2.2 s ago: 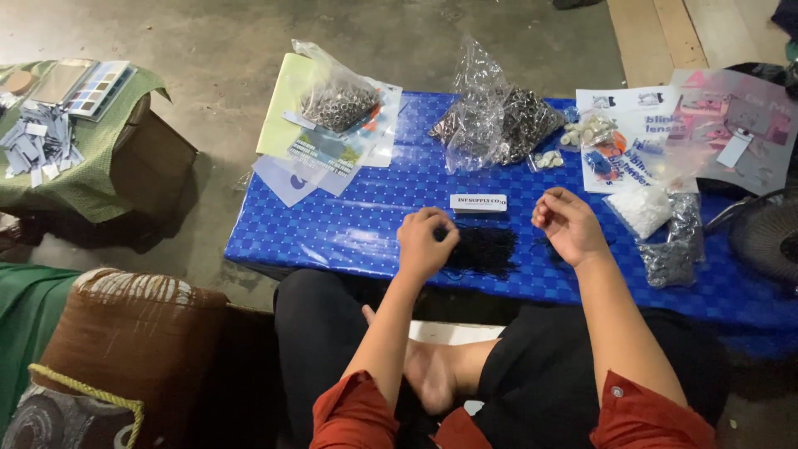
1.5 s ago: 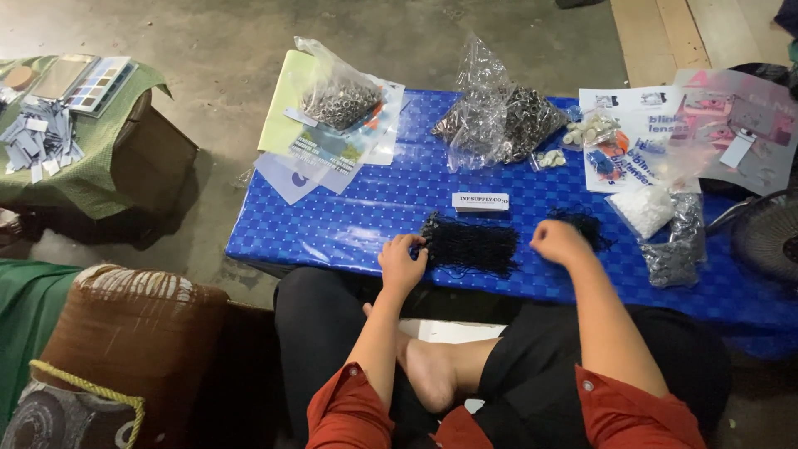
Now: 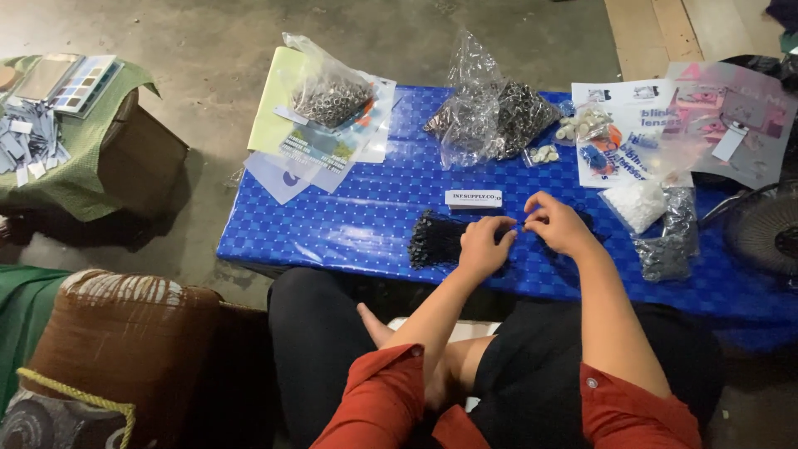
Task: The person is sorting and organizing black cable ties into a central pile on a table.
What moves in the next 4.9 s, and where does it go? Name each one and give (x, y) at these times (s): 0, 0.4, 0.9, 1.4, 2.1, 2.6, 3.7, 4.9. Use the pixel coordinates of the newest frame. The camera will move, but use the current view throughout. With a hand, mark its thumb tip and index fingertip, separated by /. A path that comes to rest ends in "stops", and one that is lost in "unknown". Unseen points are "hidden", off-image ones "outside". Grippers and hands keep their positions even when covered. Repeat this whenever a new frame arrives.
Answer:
black cable tie: (521, 224) (520, 227) (491, 219) (462, 224) hidden hidden hidden hidden
black cable tie: hidden hidden hidden hidden hidden (567, 203) (475, 226) hidden
left hand: (514, 234)/(514, 225) (517, 234)/(514, 233) (452, 213)/(450, 213) (423, 225)/(417, 228) (426, 226)/(425, 220) (495, 224)/(500, 215) (434, 235)/(433, 230) (419, 239)/(424, 234)
right hand: (528, 225)/(524, 214) (526, 230)/(520, 221) (542, 225)/(534, 228) (508, 230)/(502, 231) (542, 213)/(541, 213) (587, 178)/(593, 174) (522, 213)/(519, 197) (530, 229)/(529, 234)

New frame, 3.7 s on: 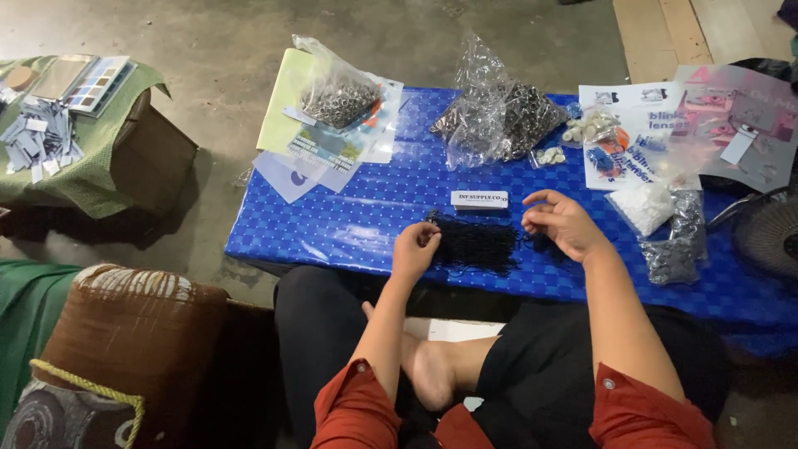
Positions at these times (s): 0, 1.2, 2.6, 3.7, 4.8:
black cable tie: hidden hidden (537, 209) (469, 244) hidden
left hand: (438, 237)/(438, 232) (424, 241)/(428, 236) (530, 205)/(531, 206) (421, 243)/(424, 240) (416, 243)/(419, 241)
right hand: (527, 216)/(524, 200) (534, 232)/(534, 237) (540, 212)/(538, 209) (517, 254)/(516, 258) (535, 240)/(533, 241)

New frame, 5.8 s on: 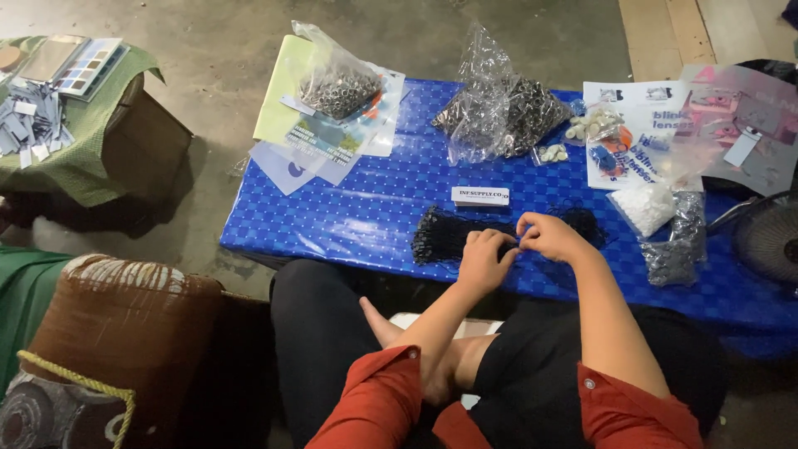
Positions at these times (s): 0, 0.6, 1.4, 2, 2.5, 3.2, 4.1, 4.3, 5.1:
tangled clump of black cable ties: (580, 226) (580, 226) (580, 226) (580, 226) (563, 230) (573, 231) stops
black cable tie: (519, 242) (498, 224) hidden hidden hidden hidden hidden hidden hidden
black cable tie: hidden hidden hidden hidden hidden (543, 212) (515, 216) (501, 216) (468, 242)
left hand: (515, 253)/(511, 243) (466, 221)/(463, 223) (425, 223)/(424, 221) (434, 231)/(437, 227) (442, 232)/(448, 230) (490, 226)/(497, 223) (497, 208)/(496, 207) (469, 207)/(467, 206) (428, 241)/(429, 237)
right hand: (524, 244)/(517, 241) (543, 226)/(536, 227) (544, 212)/(537, 209) (545, 220)/(544, 222) (571, 215)/(569, 207) (544, 208)/(545, 203) (545, 224)/(540, 223) (546, 223)/(538, 223) (523, 249)/(510, 254)

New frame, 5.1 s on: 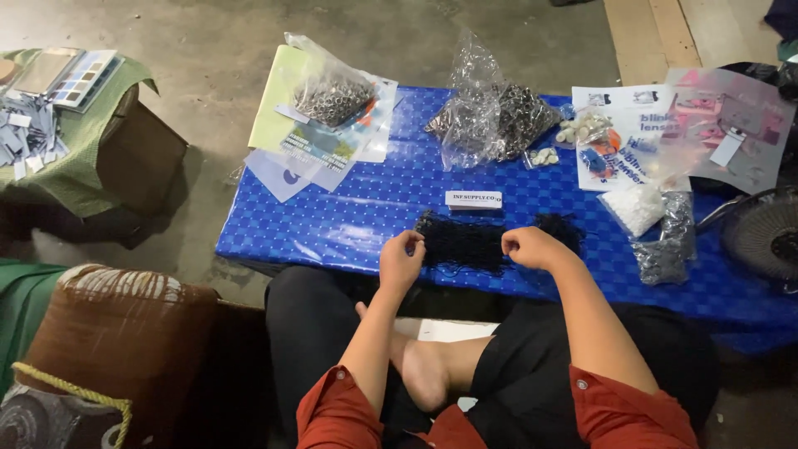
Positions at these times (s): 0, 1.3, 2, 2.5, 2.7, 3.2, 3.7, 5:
left hand: (422, 245)/(423, 241) (413, 245)/(415, 246) (408, 243)/(411, 245) (409, 244)/(412, 245) (409, 245)/(411, 244) (410, 245)/(411, 245) (409, 245)/(411, 245) (470, 225)/(470, 221)
right hand: (515, 251)/(503, 256) (550, 243)/(548, 243) (537, 228)/(529, 216) (536, 227)/(536, 227) (545, 215)/(546, 214) (553, 222)/(548, 227) (533, 233)/(536, 239) (531, 231)/(529, 235)

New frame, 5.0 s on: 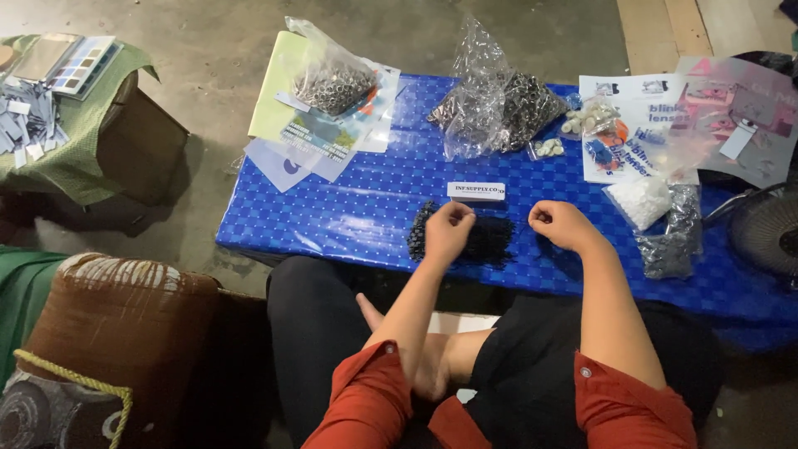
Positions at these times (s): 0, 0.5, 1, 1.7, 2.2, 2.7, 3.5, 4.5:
tangled clump of black cable ties: (555, 239) (555, 239) (555, 239) (555, 239) (545, 221) (553, 224) (574, 185) (596, 217)
black cable tie: (501, 218) (474, 230) hidden hidden hidden hidden hidden hidden
left hand: (471, 218)/(471, 214) (427, 233)/(428, 231) (417, 238)/(414, 236) (414, 242)/(414, 237) (411, 236)/(414, 230) stops
right hand: (533, 225)/(531, 229) (523, 238)/(523, 242) (551, 232)/(544, 235) (527, 224)/(523, 210) (558, 195)/(559, 191) (635, 188)/(631, 182) (609, 168)/(606, 168) (533, 234)/(531, 230)

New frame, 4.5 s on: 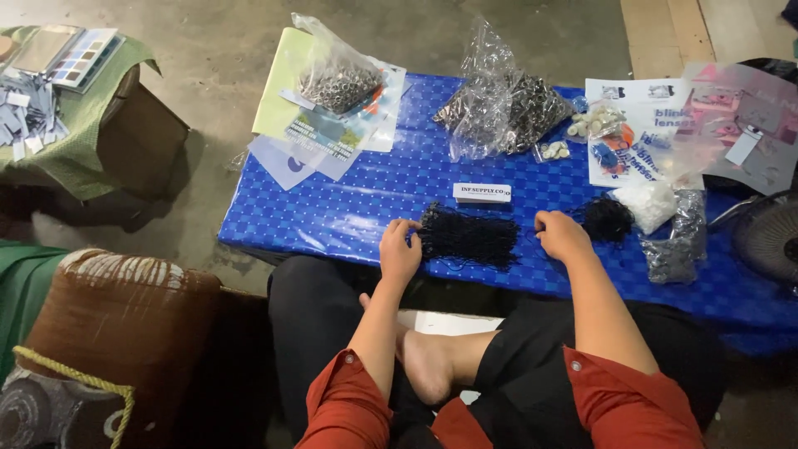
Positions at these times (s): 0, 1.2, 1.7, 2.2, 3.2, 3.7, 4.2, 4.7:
black cable tie: hidden (472, 241) (460, 225) (466, 243) hidden hidden hidden hidden
black cable tie: hidden hidden hidden hidden hidden (508, 231) (491, 222) (468, 230)
left hand: (413, 236)/(420, 231) (470, 239)/(472, 231) (425, 223)/(423, 220) (429, 239)/(429, 236) (422, 234)/(427, 227) (504, 236)/(505, 228) (468, 219)/(466, 219) (423, 228)/(422, 229)
right hand: (539, 236)/(537, 232) (472, 253)/(467, 232) (498, 228)/(496, 225) (505, 243)/(505, 244) (527, 227)/(528, 225) (513, 229)/(509, 234) (515, 227)/(515, 235) (515, 234)/(513, 237)

